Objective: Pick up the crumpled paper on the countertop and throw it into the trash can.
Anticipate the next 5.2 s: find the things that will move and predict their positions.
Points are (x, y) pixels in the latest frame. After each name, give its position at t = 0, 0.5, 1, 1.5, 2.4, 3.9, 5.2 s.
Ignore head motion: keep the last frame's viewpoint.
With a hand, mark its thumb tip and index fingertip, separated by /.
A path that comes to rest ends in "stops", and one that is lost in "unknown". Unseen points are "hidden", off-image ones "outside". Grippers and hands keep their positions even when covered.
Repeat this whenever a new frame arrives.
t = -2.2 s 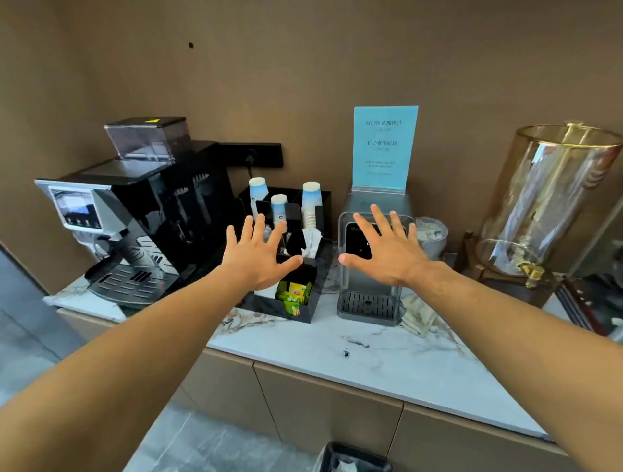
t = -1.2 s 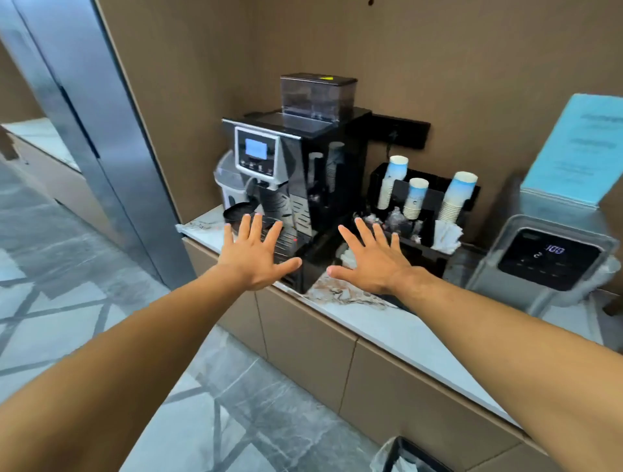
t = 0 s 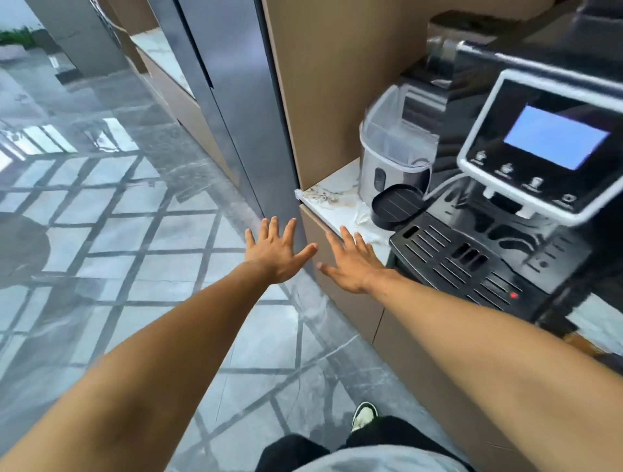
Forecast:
crumpled white paper: (350, 220) (350, 220) (350, 220) (360, 219) (352, 272) outside outside
crumpled white paper: (361, 218) (361, 218) (361, 218) (370, 228) (368, 288) outside outside
left hand: (316, 244)/(292, 217) (328, 225)/(326, 208) (351, 217)/(371, 215) (350, 219)/(361, 222) (353, 268)/(362, 270) outside outside
right hand: (319, 264)/(330, 231) (338, 237)/(353, 218) (362, 238)/(380, 231) (367, 243)/(373, 235) (372, 294)/(374, 285) outside outside

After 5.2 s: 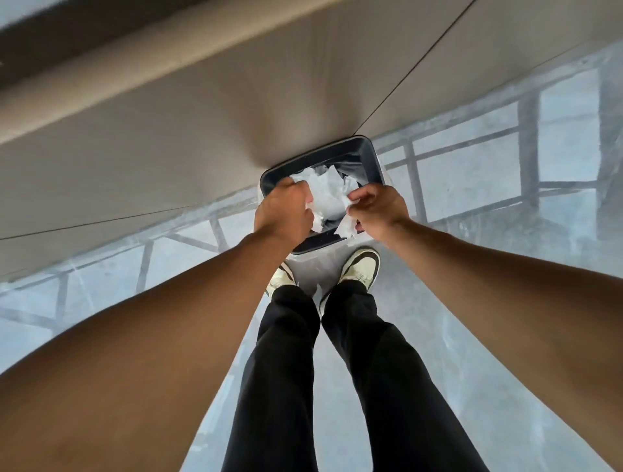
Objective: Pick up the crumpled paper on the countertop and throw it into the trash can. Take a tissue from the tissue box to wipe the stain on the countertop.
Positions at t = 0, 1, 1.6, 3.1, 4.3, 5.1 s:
left hand: (304, 211)/(308, 202) (289, 245)/(291, 224) (218, 338)/(226, 266) unknown
right hand: (348, 211)/(346, 201) (362, 215)/(366, 198) (362, 290)/(367, 253) unknown

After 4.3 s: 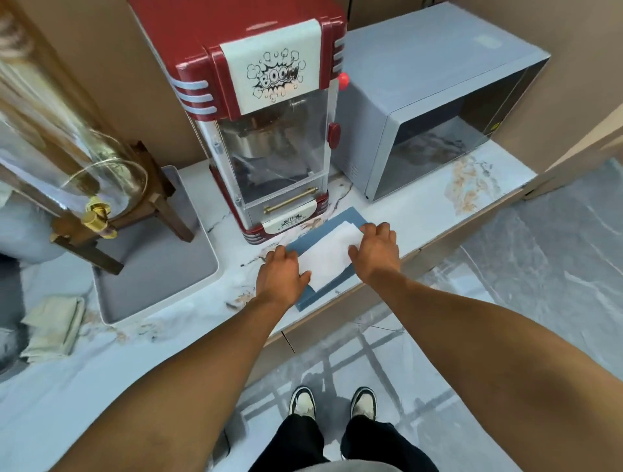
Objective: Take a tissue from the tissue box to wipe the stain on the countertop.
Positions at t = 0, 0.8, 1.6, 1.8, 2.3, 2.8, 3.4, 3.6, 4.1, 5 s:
white tissue: (328, 253) (326, 251) (230, 333) (161, 403) outside outside outside outside outside outside
left hand: (309, 269)/(294, 256) (300, 264)/(297, 269) (189, 366)/(191, 368) (118, 450)/(122, 449) outside outside outside outside outside outside
right hand: (353, 242)/(366, 227) (350, 235)/(351, 233) (250, 309)/(258, 311) (180, 368)/(192, 369) outside outside outside outside outside outside

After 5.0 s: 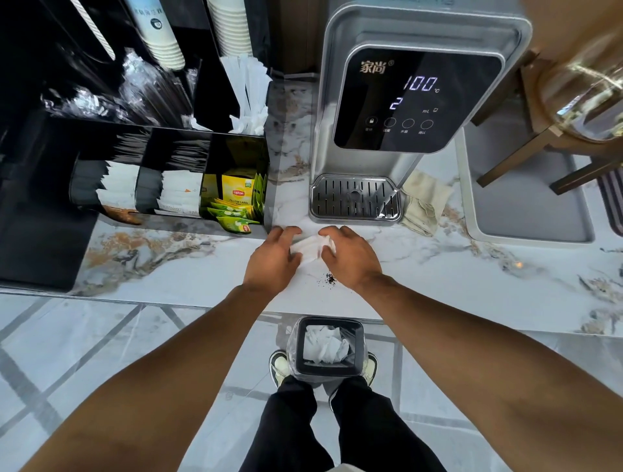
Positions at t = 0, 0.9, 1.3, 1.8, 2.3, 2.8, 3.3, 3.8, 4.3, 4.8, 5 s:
white tissue: (311, 248) (314, 245) (326, 253) (354, 270) (357, 246) (311, 251) (291, 282) (291, 298) (311, 243) (324, 261) (360, 255)
left hand: (297, 253)/(299, 238) (268, 261)/(260, 264) stops
right hand: (327, 247)/(322, 233) (337, 245)/(326, 235) (348, 263)/(342, 253) (363, 289)/(361, 277) (371, 261)/(366, 244) (331, 253)/(318, 251) (301, 268)/(291, 274) (295, 284)/(289, 292) (327, 231)/(316, 233) (355, 262)/(344, 253) (373, 271)/(367, 258)

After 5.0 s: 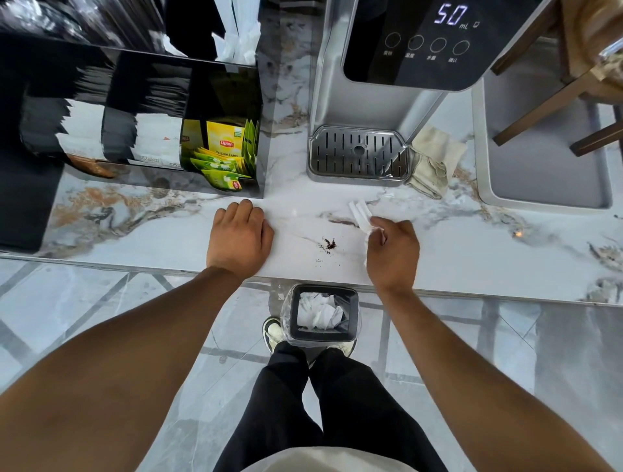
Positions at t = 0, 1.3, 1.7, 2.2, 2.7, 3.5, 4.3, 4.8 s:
white tissue: (363, 217) (322, 210) (309, 248) (303, 260) (325, 248) (388, 203) (344, 210) (319, 275)
right hand: (377, 235)/(370, 221) (346, 223)/(331, 211) (337, 240)/(322, 236) (326, 256)/(314, 253) (351, 244)/(338, 237) (409, 215)/(399, 203) (369, 208)/(357, 202) (352, 261)/(338, 255)

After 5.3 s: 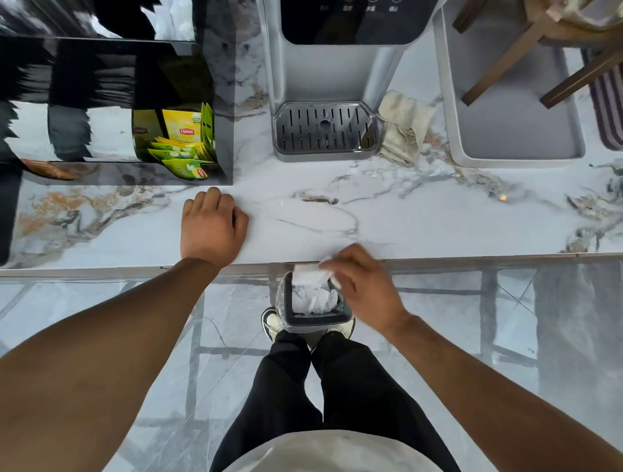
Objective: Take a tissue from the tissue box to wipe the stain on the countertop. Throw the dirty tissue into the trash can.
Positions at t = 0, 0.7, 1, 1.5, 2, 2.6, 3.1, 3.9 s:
white tissue: (311, 275) (317, 218) (391, 190) (280, 192) (276, 273) (306, 276) (286, 262) (331, 317)
left hand: (229, 209)/(222, 215) (230, 209)/(223, 214) (230, 209)/(223, 214) (225, 207)/(221, 212) (218, 202)/(217, 208) (230, 225)/(223, 229) (278, 263)/(267, 263) (314, 322)/(313, 327)
right hand: (340, 273)/(325, 265) (362, 221)/(351, 210) (407, 213)/(401, 199) (305, 196)/(293, 186) (315, 258)/(280, 259) (329, 275)/(319, 269) (308, 265)/(297, 259) (356, 321)/(347, 307)

